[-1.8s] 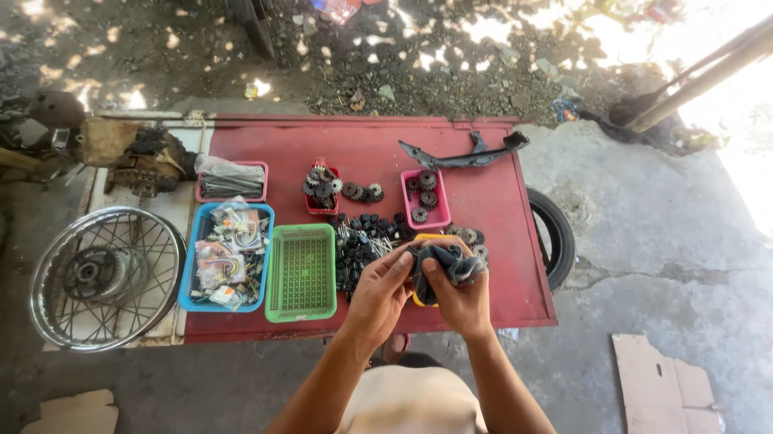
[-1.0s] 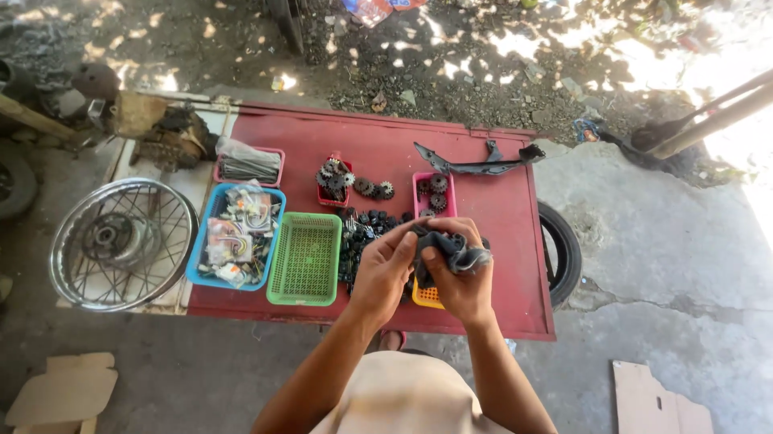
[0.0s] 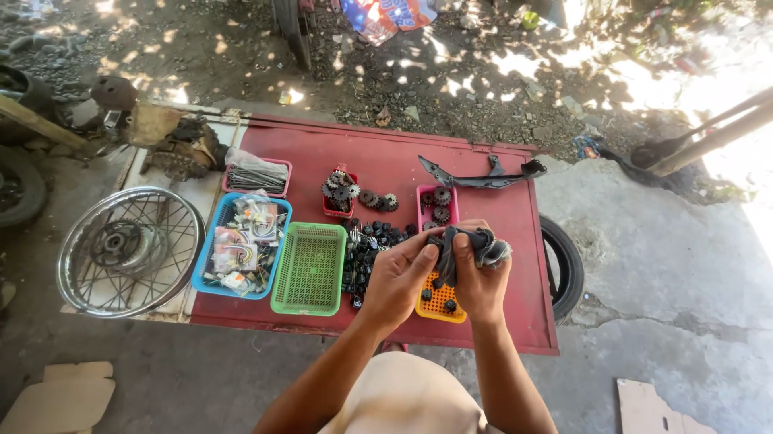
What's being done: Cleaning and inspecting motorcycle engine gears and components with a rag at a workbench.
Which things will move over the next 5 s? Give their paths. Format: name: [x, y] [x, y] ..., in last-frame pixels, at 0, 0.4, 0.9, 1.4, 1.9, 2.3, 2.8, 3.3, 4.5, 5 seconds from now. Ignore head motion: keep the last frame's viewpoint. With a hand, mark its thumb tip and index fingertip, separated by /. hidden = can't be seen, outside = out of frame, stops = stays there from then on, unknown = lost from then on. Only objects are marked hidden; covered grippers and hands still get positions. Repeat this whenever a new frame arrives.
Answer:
dark gray rag: [469, 248] [470, 250] [461, 246] [436, 240] [389, 226] [351, 241] [365, 249] [400, 252] [343, 261] [377, 260]
small black plastic switch: [435, 240] [436, 238] [433, 225] [401, 230] [348, 226] [302, 207] [308, 211] [349, 230] [297, 229] [317, 234]
left hand: [437, 249]/[450, 229] [433, 246]/[445, 231] [429, 232]/[442, 214] [389, 234]/[412, 214] [331, 233]/[361, 210] [294, 214]/[311, 186] [306, 226]/[317, 190] [360, 247]/[359, 208] [291, 240]/[307, 211] [316, 244]/[325, 213]
right hand: [456, 238]/[445, 239] [451, 239]/[447, 242] [436, 243]/[440, 218] [412, 242]/[410, 219] [372, 221]/[364, 208] [325, 230]/[331, 214] [347, 232]/[347, 226] [368, 240]/[370, 227] [316, 245]/[319, 238] [350, 244]/[346, 238]

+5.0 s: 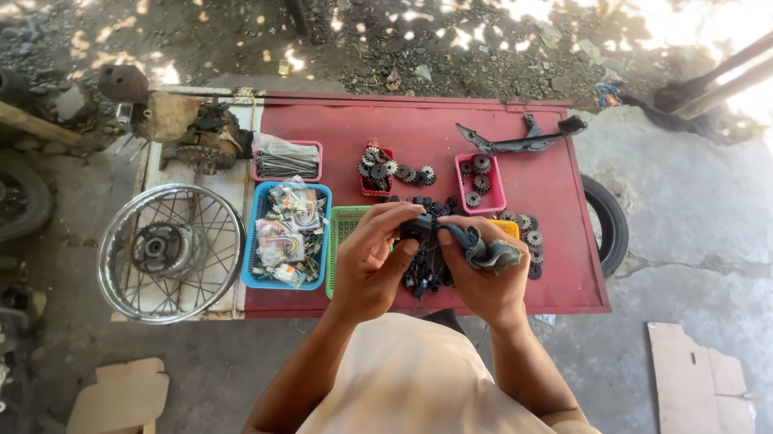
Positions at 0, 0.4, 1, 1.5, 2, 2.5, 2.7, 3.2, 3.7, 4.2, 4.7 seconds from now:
dark gray rag: [476, 246] [498, 262] [442, 239] [431, 238] [507, 232] [461, 238] [444, 228] [431, 237] [486, 232] [476, 243] [436, 236]
small black plastic switch: [415, 228] [440, 242] [389, 228] [376, 224] [431, 223] [416, 227] [404, 225] [400, 225] [425, 226] [441, 249] [402, 229]
left hand: [416, 239]/[421, 204] [441, 254]/[440, 221] [387, 239]/[393, 206] [374, 233]/[382, 198] [425, 232]/[431, 206] [418, 239]/[417, 219] [404, 235]/[406, 213] [394, 232]/[407, 213] [416, 231]/[429, 207] [444, 260]/[447, 234] [397, 235]/[405, 212]
right hand: [442, 232]/[438, 226] [452, 251]/[461, 239] [413, 236]/[416, 221] [396, 235]/[406, 222] [472, 229]/[468, 220] [433, 244]/[429, 222] [425, 231]/[418, 223] [409, 231]/[409, 219] [472, 212]/[467, 211] [455, 244]/[452, 232] [420, 242]/[418, 219]

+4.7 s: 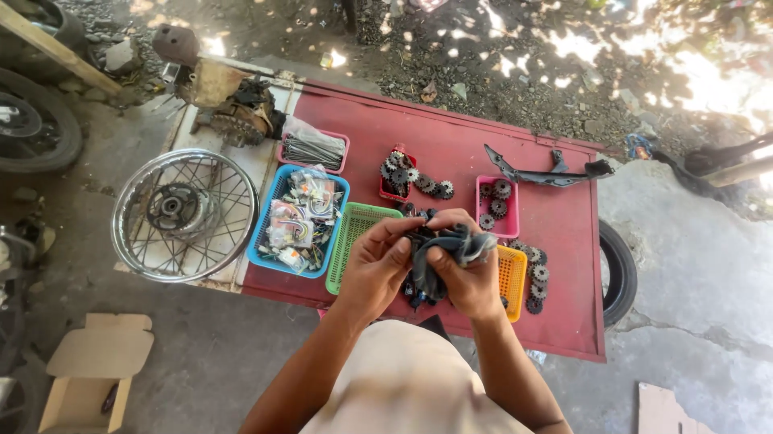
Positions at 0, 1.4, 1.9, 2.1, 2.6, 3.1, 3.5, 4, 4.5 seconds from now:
dark gray rag: [446, 248] [480, 260] [450, 257] [423, 249] [417, 254] [446, 256] [466, 258] [447, 259] [402, 277]
small black plastic switch: [413, 236] [433, 260] [409, 246] [388, 247] [383, 237] [414, 240] [437, 255] [416, 251] [371, 256]
left hand: [407, 240]/[418, 220] [451, 269]/[451, 238] [409, 258]/[409, 232] [389, 257]/[394, 232] [375, 256]/[384, 225] [407, 253]/[414, 230] [439, 264]/[443, 245] [419, 261]/[421, 243] [364, 266]/[370, 245]
right hand: [429, 251]/[431, 229] [447, 260]/[446, 242] [426, 254]/[421, 244] [404, 241]/[402, 237] [389, 244]/[395, 236] [421, 251]/[427, 240] [447, 255]/[442, 243] [441, 254]/[427, 248] [397, 268]/[393, 255]

